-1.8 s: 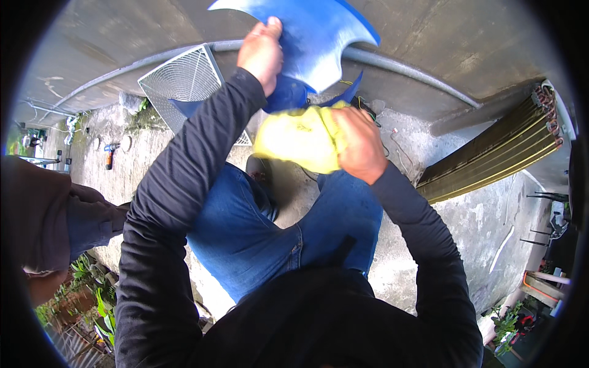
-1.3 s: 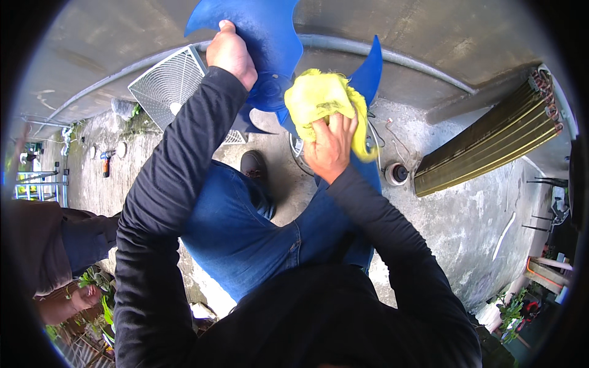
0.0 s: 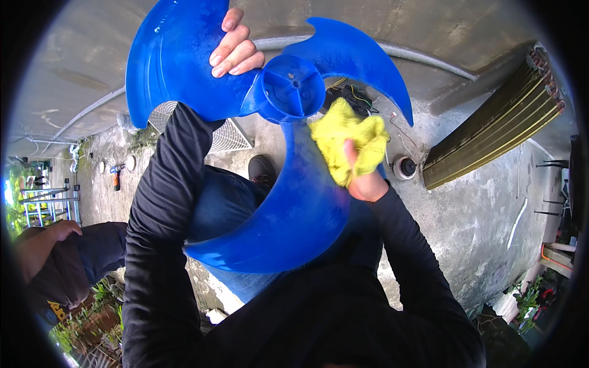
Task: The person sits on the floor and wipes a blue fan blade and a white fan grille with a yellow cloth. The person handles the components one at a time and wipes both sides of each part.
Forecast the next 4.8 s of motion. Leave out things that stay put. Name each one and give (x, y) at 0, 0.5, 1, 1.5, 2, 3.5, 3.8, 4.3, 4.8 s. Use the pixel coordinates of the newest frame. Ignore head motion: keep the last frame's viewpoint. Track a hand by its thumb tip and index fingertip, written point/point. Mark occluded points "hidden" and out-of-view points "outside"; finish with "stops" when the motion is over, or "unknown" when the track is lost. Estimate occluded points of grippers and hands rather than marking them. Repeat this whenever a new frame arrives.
blue fan blade: (291, 88) (363, 50) (330, 72) (329, 78) (338, 88) (326, 108) (334, 112) (330, 126) (329, 81)
yellow cloth: (348, 138) (369, 118) (336, 138) (370, 81) (372, 85) (320, 25) (404, 36) (404, 78) (475, 157)
left hand: (219, 22)/(222, 31) (229, 25)/(289, 31) (282, 32)/(306, 41) (285, 33)/(307, 38) (290, 36)/(310, 36) (304, 43)/(316, 33) (320, 73)/(327, 66) (312, 80)/(320, 76) (287, 25)/(307, 31)
right hand: (339, 145)/(327, 129) (353, 110)/(340, 106) (314, 146)/(314, 137) (368, 80)/(369, 63) (368, 89)/(365, 72) (346, 71)/(324, 39) outside (449, 45)/(447, 29) (519, 138)/(487, 101)

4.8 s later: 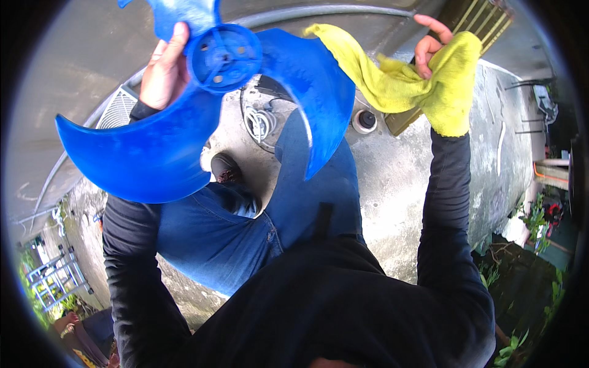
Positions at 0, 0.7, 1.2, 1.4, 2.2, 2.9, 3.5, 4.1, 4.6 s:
blue fan blade: (225, 59) (183, 78) (236, 104) (361, 73) (516, 134) (460, 88) (441, 106) stops
yellow cloth: (423, 85) (407, 187) (396, 198) (431, 207) (434, 164) (430, 119) (426, 126) (426, 179) (369, 117)
white fan grille: (118, 110) (118, 110) (118, 110) (118, 110) (118, 110) (118, 110) (118, 110) (140, 141) (125, 157)
left hand: (182, 25)/(205, 22) (191, 22)/(234, 48) (220, 21)/(270, 33) (223, 26)/(263, 34) (216, 55)/(226, 56) (135, 168)/(140, 168) (148, 161)/(151, 162) (127, 103)/(115, 88) (115, 130)/(103, 120)
right hand: (467, 49)/(420, 24) (415, 148)/(386, 133) (404, 173)/(387, 163) (409, 207)/(418, 188) (453, 153)/(455, 149) (436, 106)/(435, 102) (424, 118)/(425, 113) (456, 159)/(454, 155) (394, 112)/(387, 101)

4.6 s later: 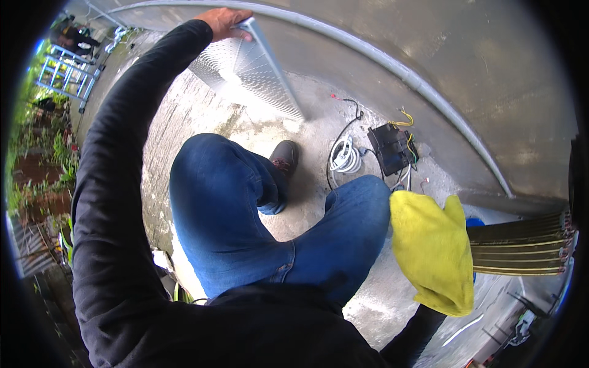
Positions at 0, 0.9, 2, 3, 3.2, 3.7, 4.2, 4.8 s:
yellow cloth: (433, 250) (453, 137) (503, 174) (368, 172) (339, 131) (332, 204) (408, 222) (377, 217)
white fan grille: (247, 74) (325, 95) (400, 159) (448, 129) (442, 157) (422, 165) (415, 164) (413, 165)
left hand: (249, 36)/(247, 16) outside outside outside outside outside outside outside
right hand: (450, 265)/(452, 251) (454, 97)/(475, 86) (530, 110)/(544, 95) (280, 187)/(289, 143) (305, 110)/(334, 73) (298, 211)/(317, 187) (400, 206)/(434, 199) (374, 203)/(374, 192)

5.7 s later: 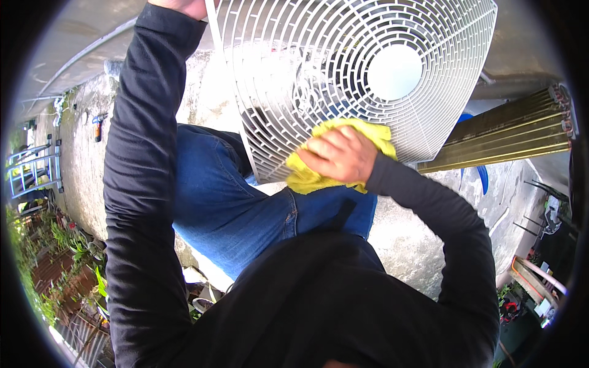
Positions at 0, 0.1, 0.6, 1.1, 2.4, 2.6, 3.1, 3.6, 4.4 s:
yellow cloth: (339, 155) (301, 129) (301, 139) (371, 67) (457, 95) (527, 171) (372, 245) (359, 119) (388, 55)
white fan grille: (368, 75) (380, 77) (370, 61) (339, 20) (399, 31) (470, 13) (332, 114) (319, 112) (329, 111)
right hand: (315, 158)/(303, 150) (276, 86)/(263, 71) (292, 157)/(291, 124) (333, 60)/(350, 22) (533, 93)/(524, 75) unknown

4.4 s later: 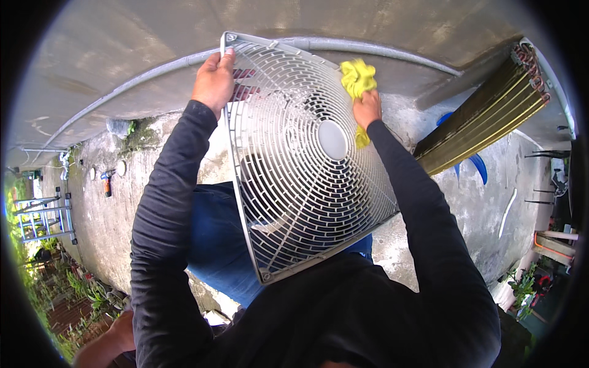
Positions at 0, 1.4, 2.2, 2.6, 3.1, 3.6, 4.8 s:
yellow cloth: (358, 85) (344, 208) (520, 248) (513, 287) (528, 283) (508, 235) (476, 176)
white fan grille: (313, 152) (325, 142) (446, 157) (542, 244) (531, 259) (490, 220) (451, 170)
left hand: (231, 51)/(236, 56) (231, 49)/(239, 53) outside unknown
right hand: (351, 96)/(347, 85) (357, 238)/(358, 224) (546, 237)/(554, 220) unknown

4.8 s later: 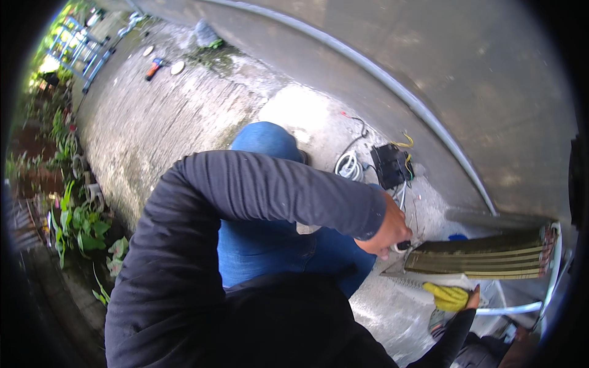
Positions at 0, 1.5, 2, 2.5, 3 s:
yellow cloth: (447, 296) (440, 231) (65, 129) (57, 91) (57, 93)
left hand: (382, 253)/(393, 233) (150, 270)/(168, 257) (49, 136)/(65, 124) (54, 92)/(56, 99) (55, 93)/(56, 95)
right hand: (478, 284)/(469, 282) (441, 274)/(442, 267) (68, 140)/(78, 137) (63, 67)/(66, 67) unknown

